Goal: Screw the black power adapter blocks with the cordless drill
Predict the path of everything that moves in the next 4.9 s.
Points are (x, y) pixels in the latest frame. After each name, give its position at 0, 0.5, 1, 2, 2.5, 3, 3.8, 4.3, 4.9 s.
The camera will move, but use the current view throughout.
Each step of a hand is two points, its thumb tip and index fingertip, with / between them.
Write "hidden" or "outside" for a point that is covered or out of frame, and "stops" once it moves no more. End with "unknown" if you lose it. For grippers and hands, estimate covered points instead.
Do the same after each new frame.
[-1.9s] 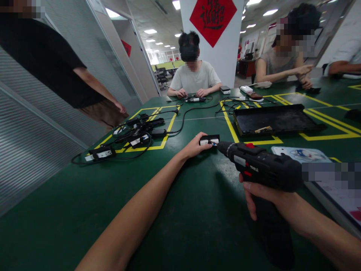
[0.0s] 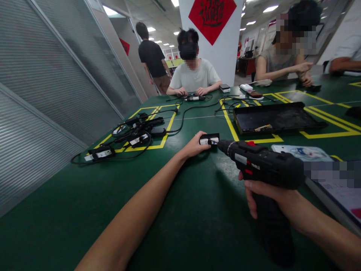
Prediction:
black cordless drill: (266, 169) (267, 169) (268, 169) (267, 170) (267, 169) (267, 170) (266, 170) (266, 170) (252, 175)
right hand: (245, 180)/(239, 180) (245, 180)/(239, 178) (247, 180)/(239, 180) (244, 180)/(242, 180) (245, 180)/(240, 180) (246, 181)/(240, 181) (244, 181)/(241, 180) (243, 180)/(240, 178) (235, 192)/(236, 200)

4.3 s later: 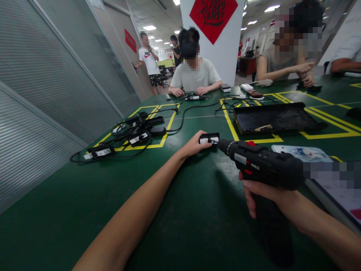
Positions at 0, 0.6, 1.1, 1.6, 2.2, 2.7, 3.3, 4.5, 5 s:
black cordless drill: (266, 170) (251, 175) (244, 166) (251, 168) (247, 177) (263, 162) (258, 172) (256, 172) (255, 173)
right hand: (242, 180)/(239, 178) (234, 192)/(235, 200) (222, 188)/(219, 162) (227, 180)/(227, 178) (233, 199)/(225, 166) (239, 177)/(237, 172) (238, 181)/(235, 183) (233, 182)/(235, 179) (236, 184)/(235, 179)

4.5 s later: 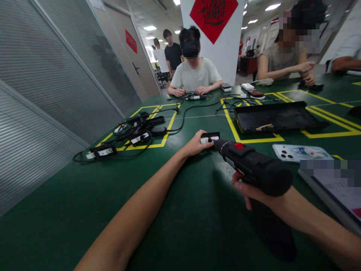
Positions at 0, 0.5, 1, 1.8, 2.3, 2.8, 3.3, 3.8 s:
right hand: (234, 181)/(236, 178) (237, 183)/(236, 178) (236, 182)/(236, 182) (236, 183)/(234, 182) (236, 182)/(236, 182) (239, 182)/(239, 160) stops

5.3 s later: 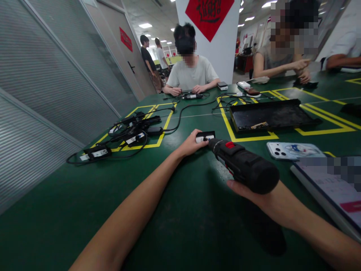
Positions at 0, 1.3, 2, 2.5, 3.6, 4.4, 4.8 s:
right hand: (230, 181)/(230, 156) (233, 183)/(231, 185) (231, 182)/(229, 186) (229, 182)/(229, 185) (231, 182)/(227, 178) (232, 181)/(227, 174) (231, 182)/(228, 182)

